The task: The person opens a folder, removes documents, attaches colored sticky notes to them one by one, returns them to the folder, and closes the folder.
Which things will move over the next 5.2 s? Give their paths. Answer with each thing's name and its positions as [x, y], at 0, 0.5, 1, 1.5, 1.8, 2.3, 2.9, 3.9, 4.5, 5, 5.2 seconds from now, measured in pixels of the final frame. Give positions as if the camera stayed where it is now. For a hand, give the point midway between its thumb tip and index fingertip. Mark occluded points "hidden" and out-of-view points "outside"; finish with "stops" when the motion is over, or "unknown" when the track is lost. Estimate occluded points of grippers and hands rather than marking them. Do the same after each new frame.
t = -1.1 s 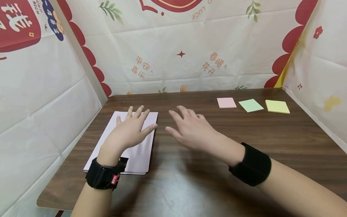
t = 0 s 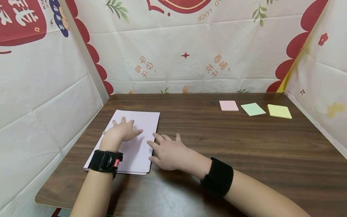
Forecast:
pale pink folder: [127, 143] [130, 142] [150, 148] [166, 152] [175, 154] [191, 154] [200, 154] [203, 153] [195, 146] [184, 148] [185, 148]
left hand: [144, 126] [145, 141] [159, 151] [176, 165] [185, 173] [203, 176] [212, 181] [218, 183] [203, 163] [172, 137] [158, 132]
right hand: [153, 150] [153, 173] [176, 177] [197, 183] [208, 187] [223, 189] [232, 187] [229, 174] [234, 174] [238, 174] [241, 173]

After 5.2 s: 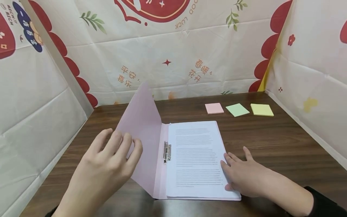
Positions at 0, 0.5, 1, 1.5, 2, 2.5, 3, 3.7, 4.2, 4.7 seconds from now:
left hand: [133, 143] [159, 175] [170, 177] [171, 177] [171, 178] [171, 178] [172, 180] stops
right hand: [228, 175] [229, 175] [229, 177] [213, 164] [180, 159] [178, 159] [178, 160] [177, 158] [179, 159] [177, 150]

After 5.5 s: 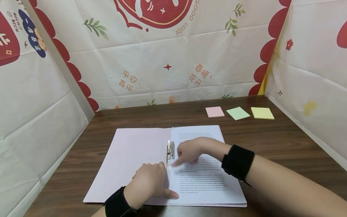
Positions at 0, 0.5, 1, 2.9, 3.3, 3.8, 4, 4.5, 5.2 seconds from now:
pale pink folder: [165, 163] [165, 164] hidden [73, 150] stops
left hand: [173, 186] [165, 178] unknown
right hand: [184, 163] [192, 169] [192, 169] [200, 172] [201, 173] [203, 173] [204, 168] [215, 111] [217, 110]

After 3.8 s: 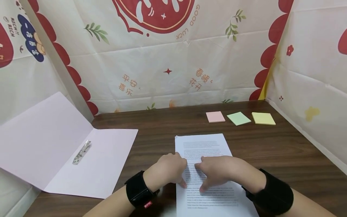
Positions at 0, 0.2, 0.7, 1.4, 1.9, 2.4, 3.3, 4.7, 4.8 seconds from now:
stack of printed documents: [208, 175] [207, 175] [208, 173] [207, 169] [206, 169] [204, 167] [196, 154] stops
pink sticky note pad: [215, 117] [215, 117] [215, 117] [214, 116] [215, 115] [210, 113] [200, 142] [190, 144] [190, 144]
left hand: [189, 178] [189, 179] [189, 178] [189, 179] [189, 176] [192, 167] [199, 123] [191, 119] [191, 119]
right hand: [204, 180] [204, 175] [216, 115] [217, 114] [217, 113] [211, 109] [204, 133] [199, 146] [201, 146]

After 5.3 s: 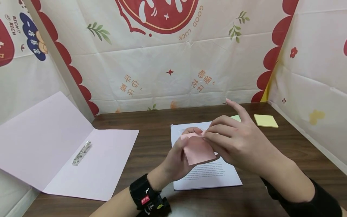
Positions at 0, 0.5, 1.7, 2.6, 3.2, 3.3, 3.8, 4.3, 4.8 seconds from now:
pink sticky note pad: [198, 151] [196, 155] [182, 134] [160, 120] [161, 123] [157, 121] stops
single pink sticky note: [195, 139] [191, 141] [212, 125] [206, 125] [203, 126] [203, 125] [202, 124] [202, 142] [199, 165]
left hand: [203, 135] [199, 144] [184, 128] [161, 112] [170, 111] [179, 110] [197, 125] [198, 136] [194, 159]
right hand: [211, 138] [211, 144] [238, 134] [227, 128] [223, 129] [223, 128] [215, 134] [216, 132] [210, 157]

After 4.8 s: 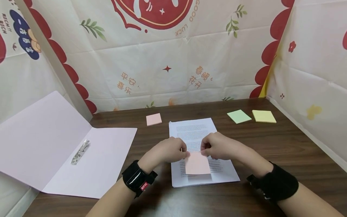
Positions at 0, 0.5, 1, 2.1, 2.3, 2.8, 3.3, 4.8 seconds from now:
single pink sticky note: [197, 163] [195, 168] stops
green sticky note pad: [239, 116] [239, 116] [239, 116] [239, 116] [239, 116] [239, 116] [237, 117] [182, 139]
left hand: [192, 157] [189, 164] [189, 164] [189, 162] [189, 162] [189, 162] [189, 161] [197, 117]
right hand: [208, 154] [206, 159] [201, 164] [212, 175] [208, 154] [236, 116] [241, 119] [195, 132]

